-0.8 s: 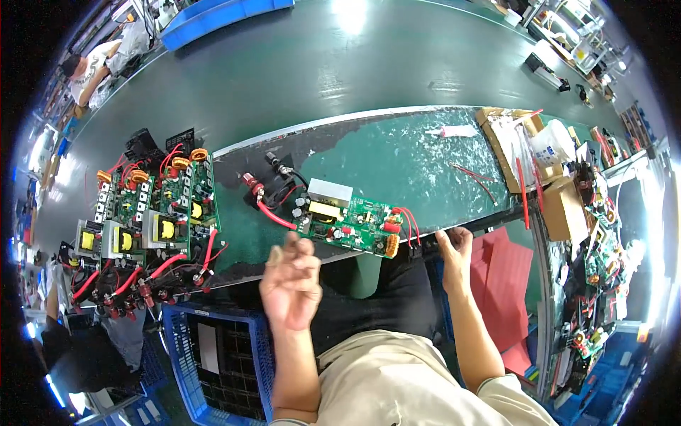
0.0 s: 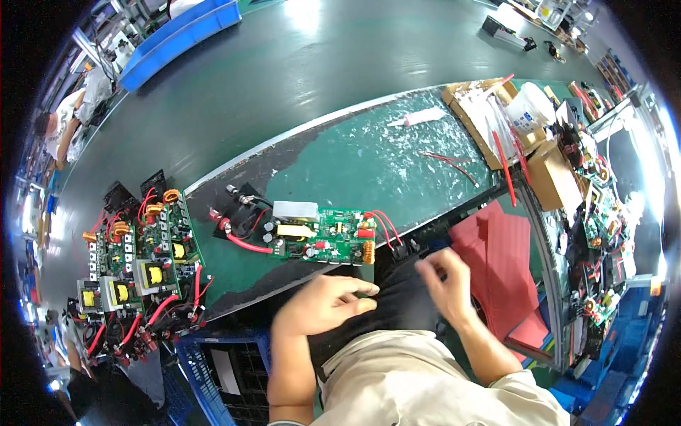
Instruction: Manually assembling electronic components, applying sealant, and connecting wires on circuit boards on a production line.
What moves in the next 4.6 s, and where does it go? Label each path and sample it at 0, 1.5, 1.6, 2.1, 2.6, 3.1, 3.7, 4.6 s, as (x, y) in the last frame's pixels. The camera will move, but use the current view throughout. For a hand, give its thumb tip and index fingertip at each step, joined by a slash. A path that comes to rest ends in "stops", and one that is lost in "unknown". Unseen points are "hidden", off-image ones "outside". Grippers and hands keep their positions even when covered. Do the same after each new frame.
green circuit board with red cables: (322, 234) (322, 234) (322, 234) (322, 230) (321, 196) (326, 192) (325, 196) (308, 203)
black socket panel with red switch: (404, 251) (404, 251) (404, 251) (395, 256) (397, 147) (399, 158) stops
thin red-black wire with white connector: (446, 159) (446, 159) (446, 159) (446, 159) (446, 159) (446, 159) (443, 155) (415, 173)
left hand: (372, 303)/(372, 292) (303, 272)/(333, 243) (357, 287)/(360, 254) (366, 267)/(378, 244) (370, 220)/(376, 193) (393, 225)/(396, 210) (336, 236)/(355, 212) (376, 240)/(365, 217)
right hand: (420, 267)/(427, 265) (357, 290)/(318, 277) (369, 289)/(336, 275) (417, 260)/(413, 244) (404, 132)/(406, 128) (397, 211)/(390, 196) (448, 173)/(448, 157) (422, 175)/(413, 173)

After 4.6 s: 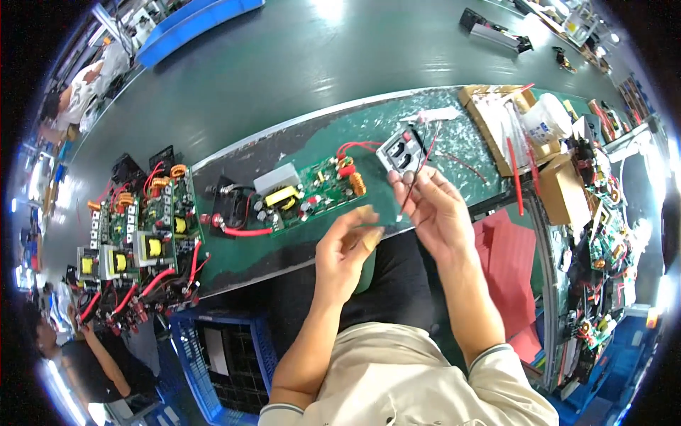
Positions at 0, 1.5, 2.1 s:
thin red-black wire with white connector: (418, 173) (314, 165) (307, 171)
left hand: (374, 235)/(366, 212) (319, 238)/(306, 202) (321, 237)/(304, 203)
right hand: (425, 175)/(416, 173) (315, 185)/(314, 178) (313, 190)/(312, 183)

